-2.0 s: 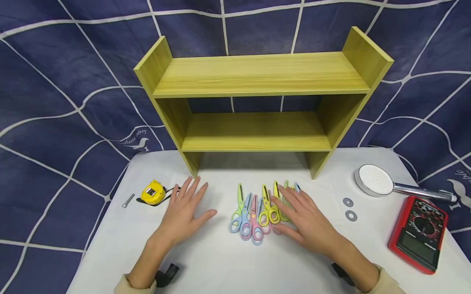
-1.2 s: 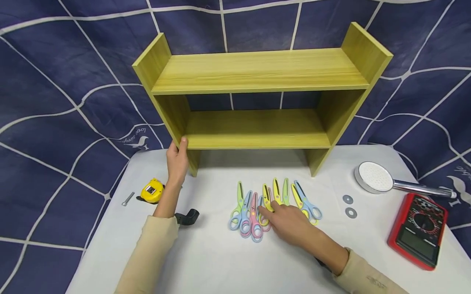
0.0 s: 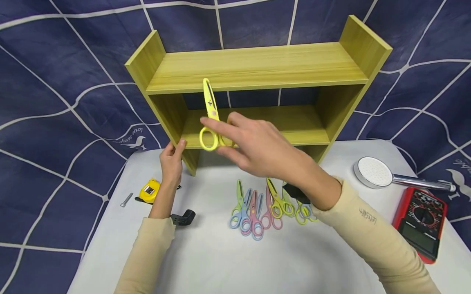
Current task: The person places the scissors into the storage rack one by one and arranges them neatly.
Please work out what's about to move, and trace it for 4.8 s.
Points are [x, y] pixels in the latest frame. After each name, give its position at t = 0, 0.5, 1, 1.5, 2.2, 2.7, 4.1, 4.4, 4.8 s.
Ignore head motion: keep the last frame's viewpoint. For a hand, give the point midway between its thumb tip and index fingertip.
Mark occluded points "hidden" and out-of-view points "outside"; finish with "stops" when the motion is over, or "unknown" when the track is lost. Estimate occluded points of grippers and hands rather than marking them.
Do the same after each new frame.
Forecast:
yellow scissors: [213, 118] [193, 95] [183, 72] [178, 73] stops
blue scissors: [244, 212] [244, 212] [244, 212] [244, 212] [244, 212] [244, 212] [235, 190] [223, 150] [219, 99]
right hand: [207, 138] [192, 94] [178, 70] [173, 69] [214, 167] [234, 225] [230, 205] [220, 167] [221, 96]

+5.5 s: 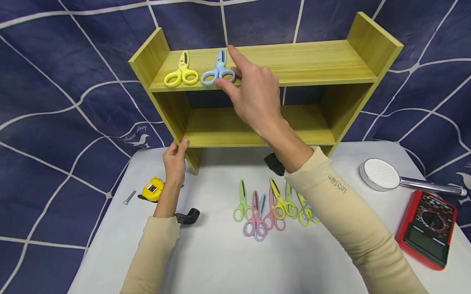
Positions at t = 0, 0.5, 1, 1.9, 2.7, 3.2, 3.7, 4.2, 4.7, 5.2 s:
pink scissors: [255, 216] [255, 216] [255, 216] [254, 213] [252, 208] [258, 190] [278, 111] [262, 72] [257, 67] [257, 66]
right hand: [216, 62] [220, 62] [258, 167] [255, 227] [258, 214] [268, 194] [302, 116] [272, 69] [266, 61] [260, 126]

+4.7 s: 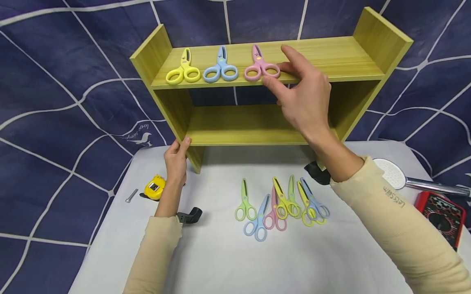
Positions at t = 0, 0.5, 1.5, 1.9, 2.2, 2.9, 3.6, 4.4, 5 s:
green scissors: [245, 203] [245, 203] [245, 203] [245, 201] [243, 201] [246, 193] [289, 115] [303, 64] [298, 61]
right hand: [269, 58] [263, 124] [240, 213] [240, 212] [240, 215] [242, 207] [285, 132] [315, 55] [315, 70]

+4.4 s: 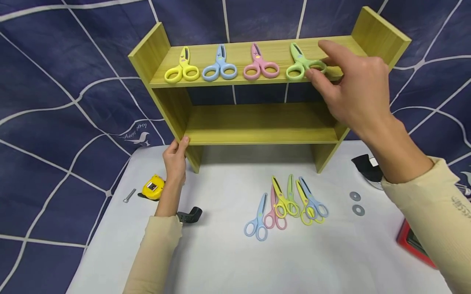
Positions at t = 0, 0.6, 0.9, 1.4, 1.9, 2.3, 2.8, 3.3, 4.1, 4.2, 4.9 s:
blue scissors: [259, 220] [259, 220] [259, 220] [260, 218] [255, 213] [255, 214] [257, 215] [294, 151] [346, 75] [348, 67] [339, 58]
right hand: [315, 53] [314, 69] [268, 160] [251, 224] [252, 229] [245, 231] [251, 230] [284, 170] [365, 72] [367, 58] [364, 60]

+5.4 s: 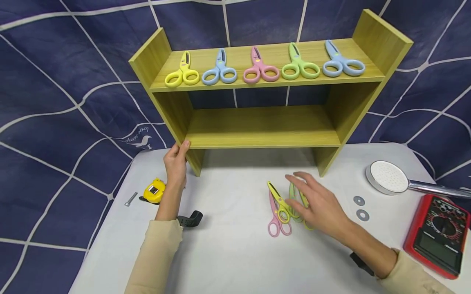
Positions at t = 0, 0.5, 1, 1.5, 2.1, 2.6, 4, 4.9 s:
yellow scissors: [282, 204] [282, 205] [282, 211] [283, 213] [237, 179] [215, 153] [209, 131] [209, 131]
right hand: [286, 190] [285, 219] [282, 223] [280, 229] [232, 194] [211, 155] [246, 195] [272, 234]

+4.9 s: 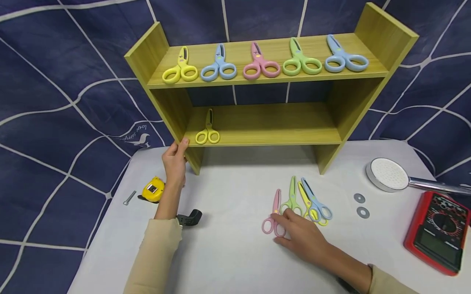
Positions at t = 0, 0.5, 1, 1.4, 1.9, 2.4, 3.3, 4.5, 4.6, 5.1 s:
pink scissors: [275, 215] [276, 216] [268, 210] [267, 175] [255, 157] [236, 135] [234, 129] stops
right hand: [273, 232] [273, 231] [266, 227] [262, 192] [257, 166] [237, 138] [253, 152] [289, 212] [290, 211] [287, 221]

